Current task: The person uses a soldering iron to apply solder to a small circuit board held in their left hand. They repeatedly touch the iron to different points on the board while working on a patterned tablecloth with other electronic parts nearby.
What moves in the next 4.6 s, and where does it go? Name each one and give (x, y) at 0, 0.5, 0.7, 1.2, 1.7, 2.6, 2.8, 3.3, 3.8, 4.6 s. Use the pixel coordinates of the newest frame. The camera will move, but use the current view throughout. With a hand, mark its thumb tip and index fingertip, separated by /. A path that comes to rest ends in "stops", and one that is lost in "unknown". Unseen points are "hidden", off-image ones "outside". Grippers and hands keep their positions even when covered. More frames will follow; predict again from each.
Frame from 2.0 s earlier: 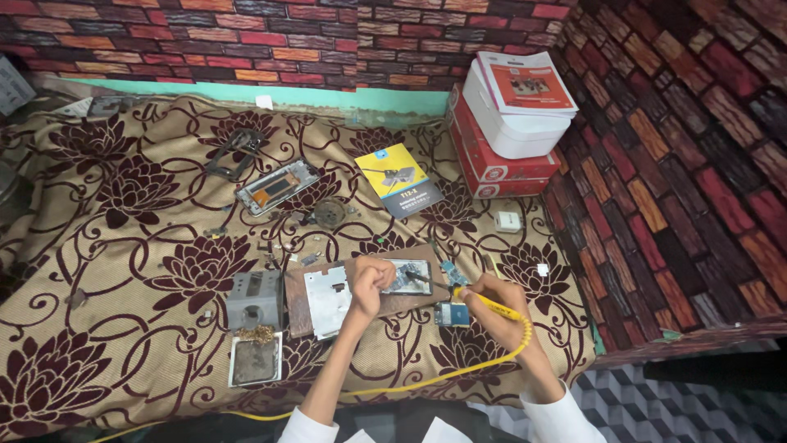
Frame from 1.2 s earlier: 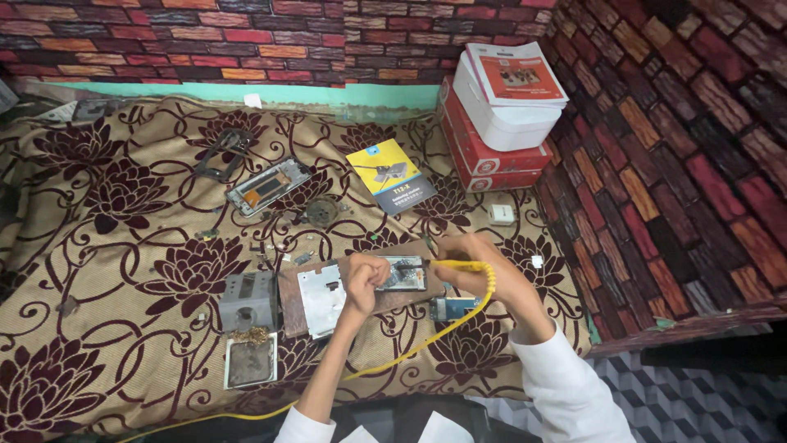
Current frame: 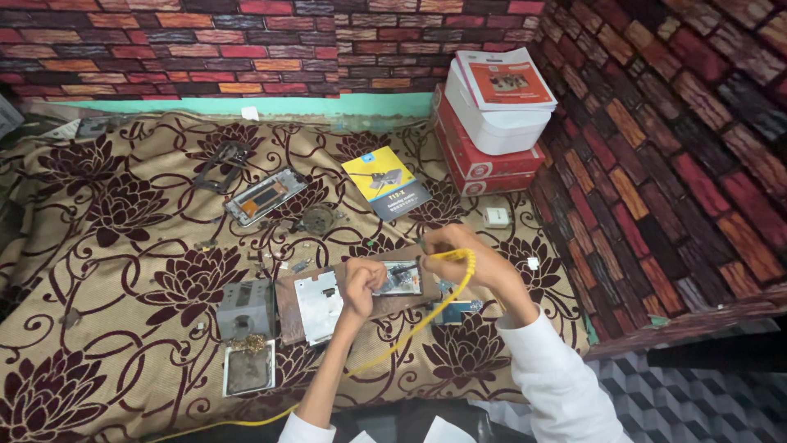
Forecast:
yellow soldering iron: (440, 257) (461, 279) (465, 293) (463, 284) (461, 289) (457, 290) (459, 290) (458, 292) (462, 287) (459, 285)
right hand: (425, 263)/(443, 261) (451, 275)/(466, 284) (460, 292)/(471, 298) (460, 280)/(468, 292) (452, 290)/(465, 300) (449, 296)/(456, 288) (452, 290)/(462, 297) (453, 297)/(458, 280) (457, 286)/(467, 300) (453, 284)/(460, 296)

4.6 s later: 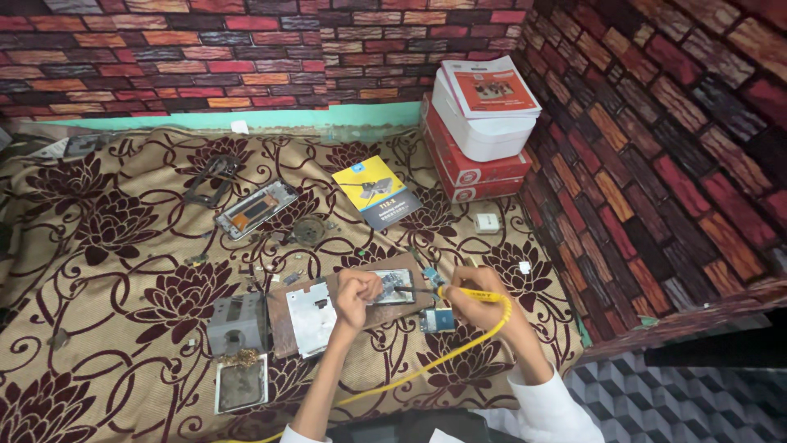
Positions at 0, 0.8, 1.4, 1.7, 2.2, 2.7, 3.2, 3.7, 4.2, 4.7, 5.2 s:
yellow soldering iron: (453, 292) (441, 308) (445, 303) (440, 308) (463, 313) (458, 314) (452, 323) (451, 323) (451, 322) (450, 322) (450, 296)
right hand: (447, 291)/(455, 302) (437, 314)/(440, 316) (435, 305)/(445, 313) (433, 311)/(444, 316) (459, 311)/(461, 317) (454, 322)/(459, 314) (448, 326)/(453, 329) (446, 324)/(451, 327) (446, 323)/(450, 326) (448, 324)/(451, 329) (447, 295)/(454, 298)

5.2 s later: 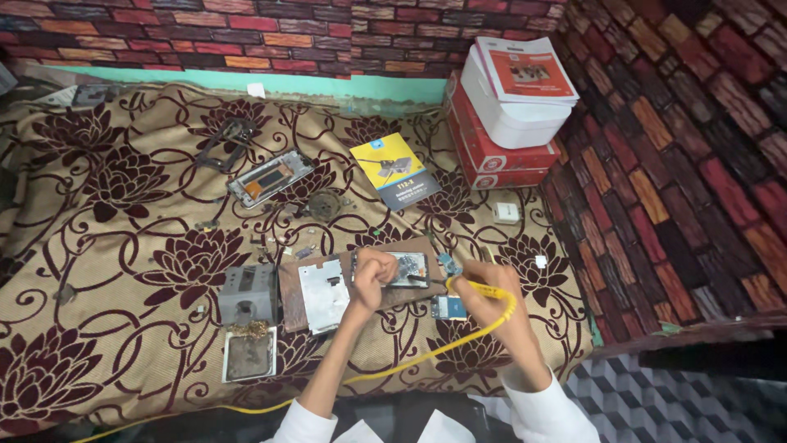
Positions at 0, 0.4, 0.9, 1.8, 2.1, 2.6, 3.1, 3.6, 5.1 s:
yellow soldering iron: (461, 284) (458, 293) (458, 305) (478, 309) (470, 299) (466, 291) (462, 278) (464, 280) (461, 267)
right hand: (459, 283)/(465, 286) (449, 293)/(463, 293) (449, 302)/(452, 299) (477, 299)/(474, 307) (467, 288)/(465, 298) (460, 279)/(464, 295) (450, 267)/(456, 286) (449, 270)/(467, 288) (450, 259)/(462, 274)

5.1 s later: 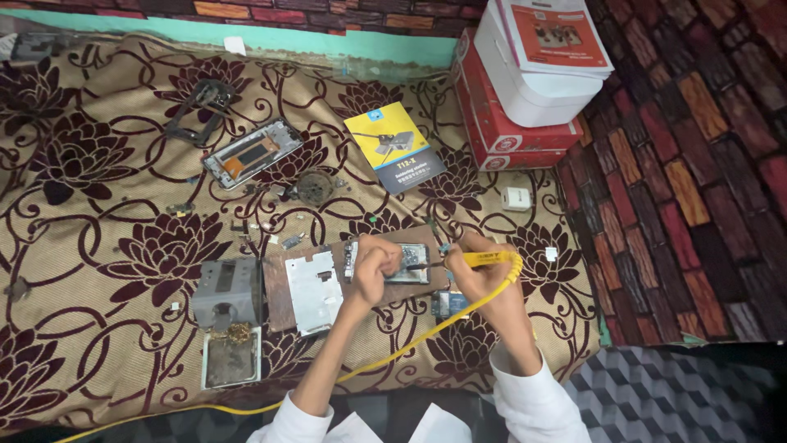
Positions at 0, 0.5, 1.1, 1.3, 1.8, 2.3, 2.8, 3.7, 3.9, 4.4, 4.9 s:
yellow soldering iron: (464, 260) (471, 269) (469, 267) (471, 268) (470, 273) (462, 264) (458, 267) (472, 274) stops
right hand: (453, 251)/(465, 267) (465, 258)/(477, 277) (459, 259)/(474, 276) (459, 257)/(471, 274) (461, 261)/(472, 278) (449, 255)/(460, 270) (441, 260)/(459, 270) (462, 263)/(472, 281) stops

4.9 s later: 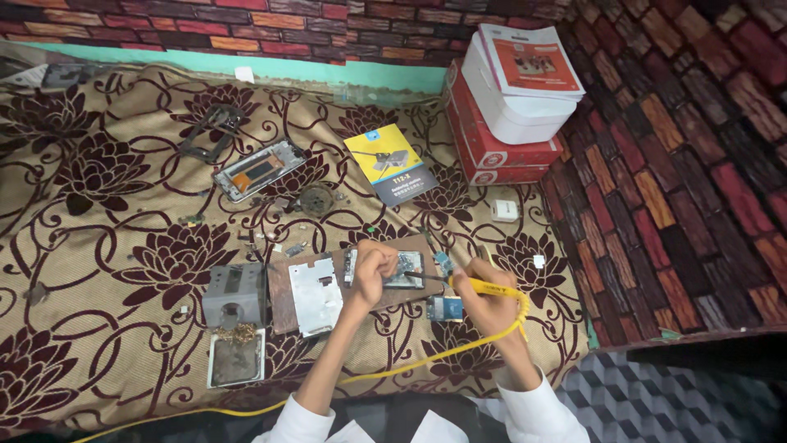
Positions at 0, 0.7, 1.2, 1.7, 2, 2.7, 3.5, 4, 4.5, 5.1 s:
small green tool with white end: hidden hidden (402, 359) hidden hidden hidden (377, 271) (354, 251) stops
left hand: (382, 256)/(374, 274) (375, 255)/(369, 272) (437, 363)/(416, 356) outside (467, 381)/(450, 385) outside (404, 275)/(382, 284) (352, 231)/(353, 260) (354, 236)/(357, 262) (355, 238)/(356, 261)

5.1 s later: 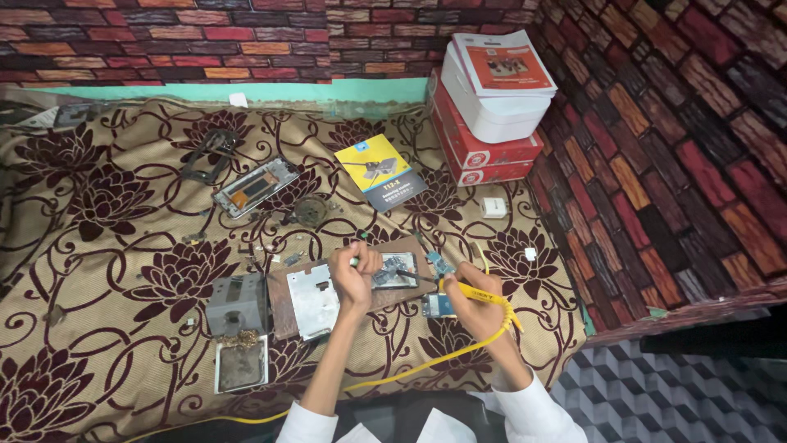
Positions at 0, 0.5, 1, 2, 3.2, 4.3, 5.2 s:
yellow soldering iron: (456, 287) (458, 288) (457, 288) (450, 274) (454, 276) (464, 287) (462, 270)

